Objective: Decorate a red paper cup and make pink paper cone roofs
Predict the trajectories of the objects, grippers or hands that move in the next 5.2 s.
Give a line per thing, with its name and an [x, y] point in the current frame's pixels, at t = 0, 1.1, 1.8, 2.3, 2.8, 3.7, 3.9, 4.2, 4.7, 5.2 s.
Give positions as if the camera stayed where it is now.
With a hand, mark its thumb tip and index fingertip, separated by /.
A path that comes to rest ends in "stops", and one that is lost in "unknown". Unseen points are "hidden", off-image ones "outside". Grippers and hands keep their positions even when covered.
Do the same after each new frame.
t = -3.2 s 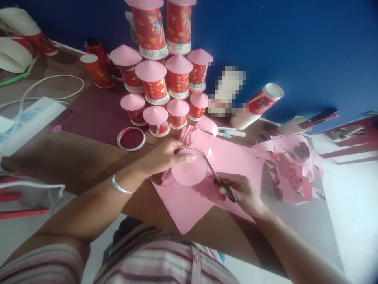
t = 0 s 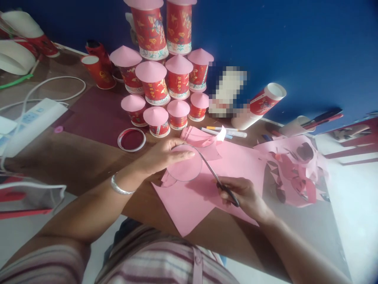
pink paper circle: [185, 163] [185, 166] [186, 167] [185, 167] [184, 166] [182, 170] stops
black-handled scissors: [219, 181] [217, 182] [216, 182] [216, 182] [217, 182] [213, 180] stops
curly pink paper offcut: [213, 142] [216, 146] [216, 150] [212, 145] [197, 136] [196, 138] stops
left hand: [197, 155]/[196, 154] [197, 157]/[198, 157] [197, 157]/[195, 159] [197, 156]/[197, 158] [196, 157]/[188, 162] [195, 159]/[191, 165] stops
right hand: [216, 194]/[209, 183] [214, 194]/[208, 184] [214, 194]/[208, 183] [214, 195]/[207, 184] [214, 195]/[208, 185] [212, 189]/[204, 179] [212, 188]/[203, 179] [211, 187]/[202, 177] [210, 188]/[204, 179] [210, 191]/[205, 182]

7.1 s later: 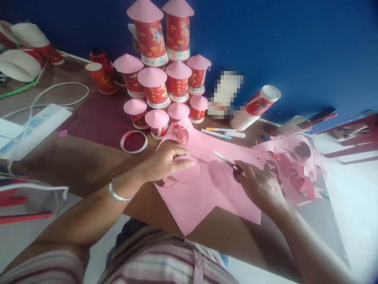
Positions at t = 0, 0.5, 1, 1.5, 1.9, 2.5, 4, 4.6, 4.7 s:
pink paper circle: [186, 169] [169, 139] [147, 119] [152, 115] [186, 136] [201, 134] [208, 142] [204, 139] [203, 138]
black-handled scissors: [232, 165] [234, 159] [240, 159] stops
curly pink paper offcut: [180, 134] [175, 137] [172, 140] [163, 159] [148, 185] stops
large pink paper sheet with cutouts: [189, 197] [189, 197] [189, 197] [194, 188] [205, 194] [209, 197] [211, 186] stops
left hand: [194, 162]/[182, 168] [175, 126]/[172, 132] [147, 100]/[150, 106] [152, 96]/[155, 103] [189, 119]/[177, 133] [203, 124]/[191, 133] [209, 142]/[206, 142] [205, 140]/[199, 141] [205, 139]/[199, 140]
right hand: [241, 171]/[236, 163] [233, 155]/[231, 150] [190, 129]/[189, 131] [175, 140]/[170, 143] [195, 180]/[189, 171] [188, 185]/[183, 174] [214, 145]/[214, 150] [239, 140]/[238, 133] [281, 136]/[282, 125]

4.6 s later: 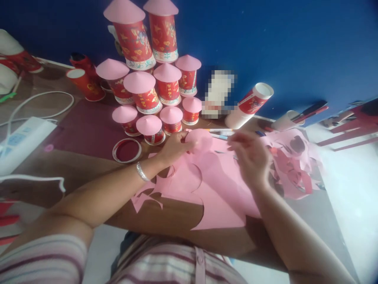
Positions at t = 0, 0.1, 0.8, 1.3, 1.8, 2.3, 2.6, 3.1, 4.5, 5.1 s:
pink paper circle: [199, 142] [199, 141] [200, 141] [199, 137] [198, 137] [199, 138] [199, 138] [199, 138] [203, 143] [204, 150]
black-handled scissors: [238, 160] [238, 160] [239, 158] [242, 159] [222, 159] [220, 157] [221, 158] [221, 158] [235, 170] [235, 170]
left hand: [201, 143]/[195, 144] [200, 142]/[194, 144] [201, 142]/[197, 141] [198, 137]/[194, 140] [199, 136]/[190, 141] [200, 138]/[191, 142] [200, 139]/[193, 141] [200, 138]/[193, 141] [203, 139]/[199, 144] [205, 145]/[199, 152]
right hand: [235, 142]/[234, 135] [277, 138]/[277, 126] [252, 161]/[244, 159] [240, 167]/[235, 148] [219, 163]/[211, 153] [221, 163]/[214, 154] [221, 164]/[214, 154] [221, 164]/[214, 155] [210, 149]/[211, 152] [209, 147]/[212, 151]

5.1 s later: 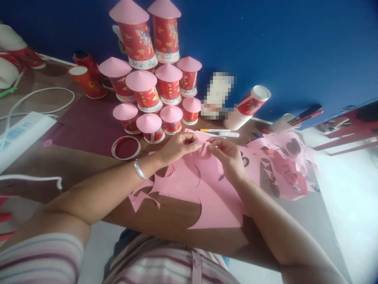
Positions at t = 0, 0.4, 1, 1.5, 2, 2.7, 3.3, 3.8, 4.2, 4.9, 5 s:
pink paper circle: [203, 149] [201, 150] [201, 154] [201, 157] [198, 157] [195, 156] stops
white glue tube: [230, 134] [230, 134] [230, 134] [230, 134] [230, 134] [230, 134] [230, 134] [227, 134] [221, 137] [211, 149] [211, 147]
left hand: [204, 144]/[198, 151] [206, 143]/[201, 154] [205, 147]/[203, 150] [208, 149]/[199, 156] [205, 146]/[198, 151] [196, 150]/[198, 141] [193, 143]/[190, 147] [195, 143]/[195, 143] [201, 147]/[203, 136] [207, 151]/[203, 147] [207, 150]/[203, 147]
right hand: [208, 146]/[210, 150] [208, 146]/[211, 140] [210, 145]/[212, 138] [207, 147]/[209, 139] [208, 148]/[208, 141] [224, 142]/[221, 142] [233, 137]/[230, 139] [235, 137]/[231, 137] [226, 142]/[222, 138] [213, 150]/[211, 146] [214, 149]/[211, 146]

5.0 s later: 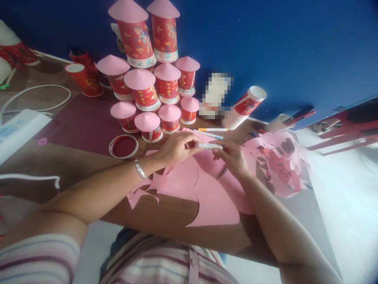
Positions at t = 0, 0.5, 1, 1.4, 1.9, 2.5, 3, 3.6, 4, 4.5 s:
white glue tube: [209, 146] [214, 141] [213, 144] [205, 146] [203, 145] [203, 148] [202, 149] [205, 145] [205, 147] [200, 149]
left hand: [205, 149]/[201, 146] [187, 138]/[189, 139] [192, 143]/[196, 134] [205, 150]/[203, 148] [205, 150]/[202, 148] [205, 153]/[200, 152] [205, 153]/[199, 152] [205, 150]/[200, 148] [206, 152]/[202, 145] [188, 164]/[188, 165]
right hand: [212, 148]/[209, 145] [218, 142]/[215, 145] [217, 145]/[216, 143] [214, 149]/[213, 144] [219, 145]/[213, 153] [218, 147]/[213, 155] [217, 147]/[212, 157] [217, 146]/[211, 142] [218, 144]/[211, 145] [202, 150]/[200, 150]

